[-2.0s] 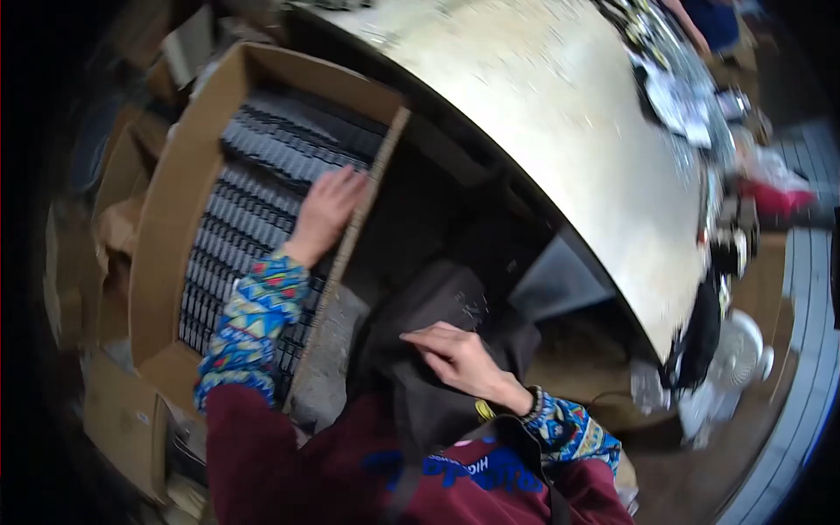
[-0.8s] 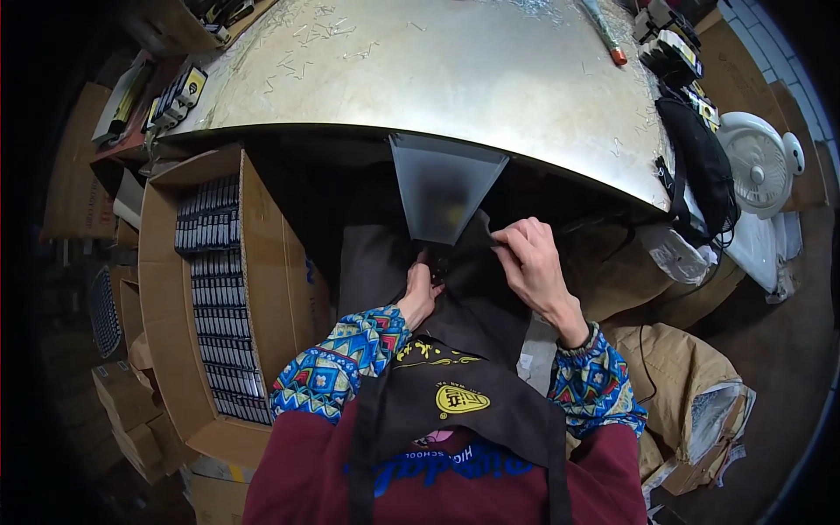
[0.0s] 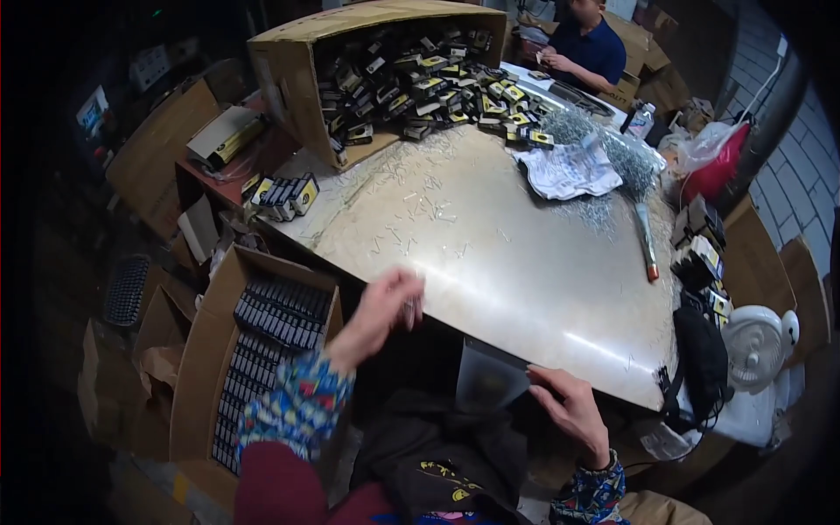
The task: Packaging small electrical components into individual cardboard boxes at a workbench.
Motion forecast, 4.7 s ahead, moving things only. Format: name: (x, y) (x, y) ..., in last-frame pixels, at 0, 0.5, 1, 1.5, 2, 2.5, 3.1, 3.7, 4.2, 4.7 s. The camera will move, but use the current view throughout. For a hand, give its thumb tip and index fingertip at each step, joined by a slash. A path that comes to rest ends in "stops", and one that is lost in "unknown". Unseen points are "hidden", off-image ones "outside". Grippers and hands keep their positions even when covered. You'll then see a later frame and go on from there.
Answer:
crumpled printed paper sheet: (567, 171) (567, 171) (567, 171) (586, 162) (561, 197) (551, 199) (560, 178) (560, 178) (549, 177) (544, 157)
small black and yellow box: hidden hidden hidden hidden (529, 136) (532, 135) (484, 217) (490, 211) stops
left hand: (417, 281)/(417, 293) (429, 162)/(415, 149) (525, 182)/(524, 183) (549, 176)/(554, 169) (549, 240)/(556, 228) (522, 148)/(517, 132) (456, 236)/(466, 202) (526, 245)/(529, 235) (529, 237)/(540, 220) (528, 227)/(530, 219)
right hand: (534, 390)/(533, 368) (578, 277)/(580, 261) (578, 238)/(588, 222) (592, 221)/(594, 215) (606, 235)/(606, 226) (584, 241)/(581, 227) (559, 283)/(563, 258) (577, 251)/(575, 244) (569, 273)/(574, 264) (562, 267)/(579, 265)

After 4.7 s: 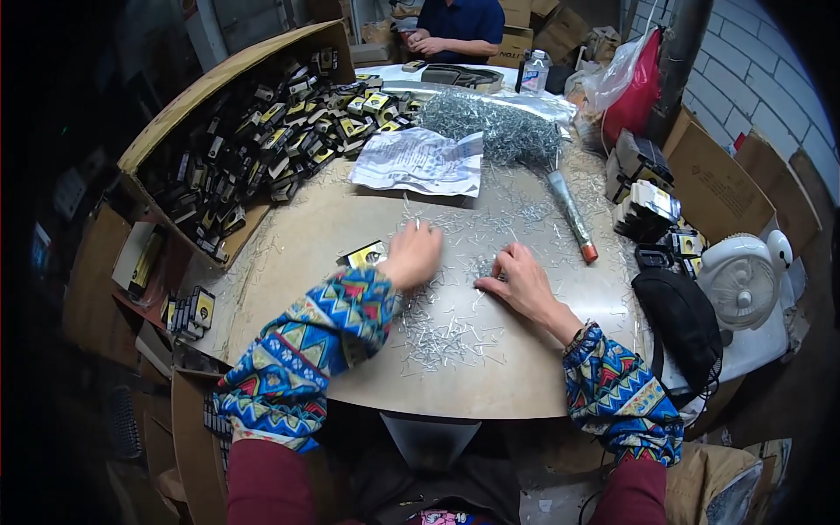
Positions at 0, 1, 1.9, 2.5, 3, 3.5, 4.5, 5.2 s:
small black and yellow box: (365, 257) (354, 309) (370, 455) (431, 482) (436, 477) (421, 480) (414, 410) (418, 440)
bunch of small metal pins: hidden (435, 314) (434, 334) (412, 384) (441, 461) (421, 475) hidden hidden
left hand: (430, 249)/(431, 238) (361, 327)/(340, 285) (356, 438)/(365, 430) (429, 465)/(429, 460) (449, 479)/(427, 461) (436, 486)/(409, 466) (435, 428)/(405, 381) (448, 445)/(409, 403)
right hand: (480, 283)/(500, 273) (483, 292)/(482, 273) (457, 342)/(460, 311) (418, 417)/(424, 384) (458, 399)/(440, 395) (440, 485)/(424, 473) (452, 401)/(449, 387) (435, 439)/(434, 411)

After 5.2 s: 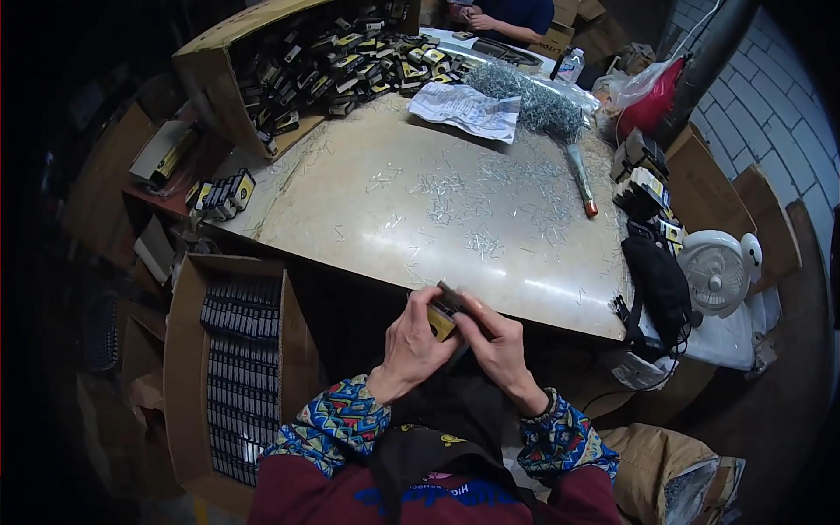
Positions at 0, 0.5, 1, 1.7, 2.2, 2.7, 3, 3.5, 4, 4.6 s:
small black and yellow box: (444, 315) (441, 311) (441, 311) (437, 307) (450, 242) hidden hidden hidden hidden hidden
small black and yellow box: hidden hidden hidden hidden hidden hidden hidden (383, 202) (383, 202) (372, 292)
left hand: (460, 337)/(437, 286) (456, 328)/(428, 286) (456, 327)/(426, 281) (449, 325)/(428, 289) (444, 251)/(436, 230) (263, 117)/(250, 121) (247, 142)/(238, 145) (252, 207)/(239, 197) (379, 196)/(369, 170) (369, 268)/(377, 265)
right hand: (455, 323)/(459, 294) (469, 311)/(466, 294) (463, 307)/(459, 288) (451, 316)/(448, 299) (493, 267)/(493, 249) (498, 280)/(496, 270) (498, 278)/(494, 267) (497, 284)/(491, 273) (451, 214)/(451, 194) (515, 234)/(516, 222)

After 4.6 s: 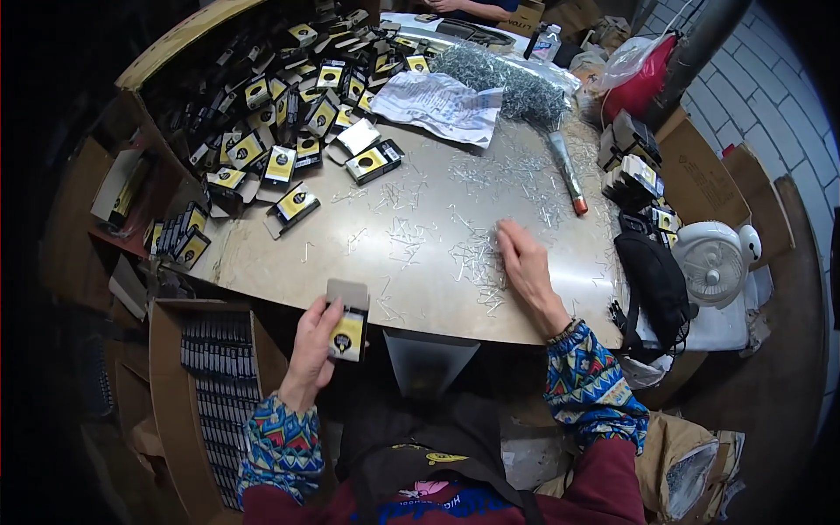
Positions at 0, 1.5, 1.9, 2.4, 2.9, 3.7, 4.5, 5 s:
small black and yellow box: (346, 328) (405, 412) (407, 384) (415, 365) (422, 360) (417, 358) (318, 244) hidden
bunch of small metal pins: (478, 262) (405, 410) hidden hidden hidden hidden hidden hidden
left hand: (340, 303)/(348, 295) (415, 422)/(398, 394) (420, 400)/(391, 354) (427, 382)/(398, 339) (435, 376)/(397, 328) (427, 366)/(403, 336) (323, 267)/(314, 240) (312, 208)/(295, 182)
right hand: (499, 239)/(498, 224) (423, 418)/(410, 401) (436, 371)/(434, 364) (436, 353)/(441, 331) (440, 363)/(438, 343) (426, 355)/(426, 338) (439, 284)/(435, 261) (468, 193)/(473, 174)

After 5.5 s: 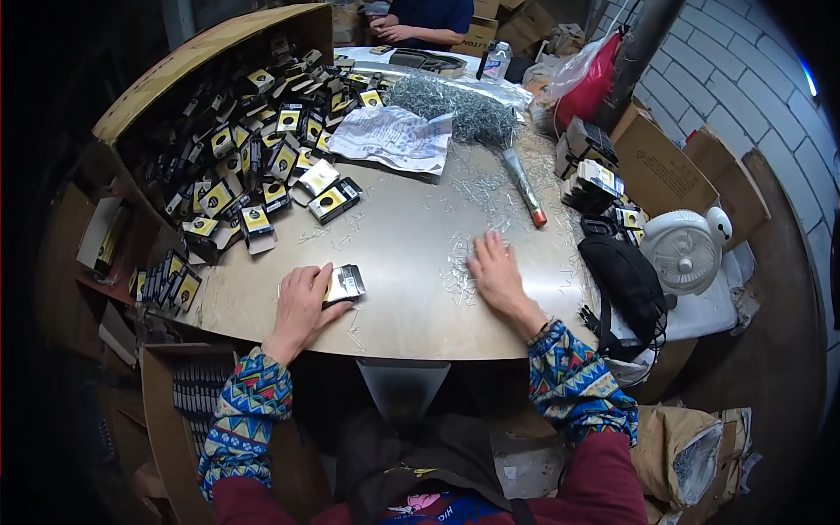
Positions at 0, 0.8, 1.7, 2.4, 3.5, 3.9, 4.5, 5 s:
small black and yellow box: (341, 283) (400, 440) (389, 427) (376, 410) (387, 377) (412, 350) (393, 375) (396, 387)
bunch of small metal pins: (463, 269) (377, 321) (395, 420) (387, 405) hidden hidden hidden hidden
left hand: (340, 304)/(327, 265) (398, 424)/(399, 418) (410, 440)/(391, 420) (411, 409)/(373, 367) (418, 381)/(364, 330) (422, 392)/(375, 334) (415, 395)/(369, 342) (406, 398)/(385, 350)
right hand: (470, 258)/(478, 237) (379, 341)/(383, 312) (408, 446)/(393, 429) (406, 411)/(402, 394) (410, 349)/(408, 337) (445, 322)/(445, 319) (414, 344)/(406, 332) (411, 356)/(397, 334)

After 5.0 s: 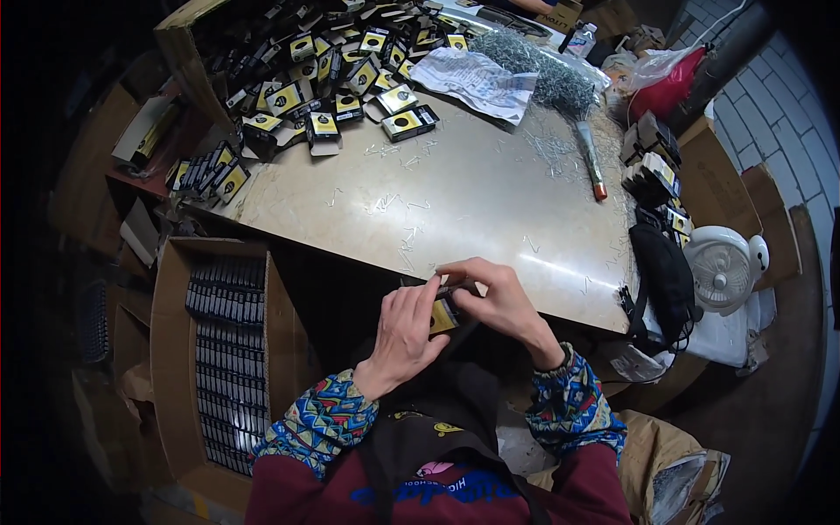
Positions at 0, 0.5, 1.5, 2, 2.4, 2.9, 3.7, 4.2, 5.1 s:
small black and yellow box: (444, 312) (431, 298) (435, 302) (434, 303) (532, 260) hidden hidden hidden hidden
small black and yellow box: (409, 123) (409, 123) (409, 123) (409, 123) (409, 123) (409, 123) (411, 164) (367, 351) (414, 360)
left hand: (440, 333)/(436, 276) (450, 323)/(416, 261) (448, 315)/(426, 271) (443, 316)/(424, 278) (488, 284)/(468, 241) (302, 174)/(291, 143) (407, 155)/(404, 147) (360, 331)/(368, 330) (435, 379)/(415, 356)
right hand: (460, 288)/(451, 263) (471, 300)/(468, 295) (446, 303)/(448, 287) (443, 305)/(445, 291) (542, 265)/(541, 245) (544, 213)/(547, 197) (477, 205)/(481, 182) (464, 221)/(465, 199) (433, 366)/(418, 346)

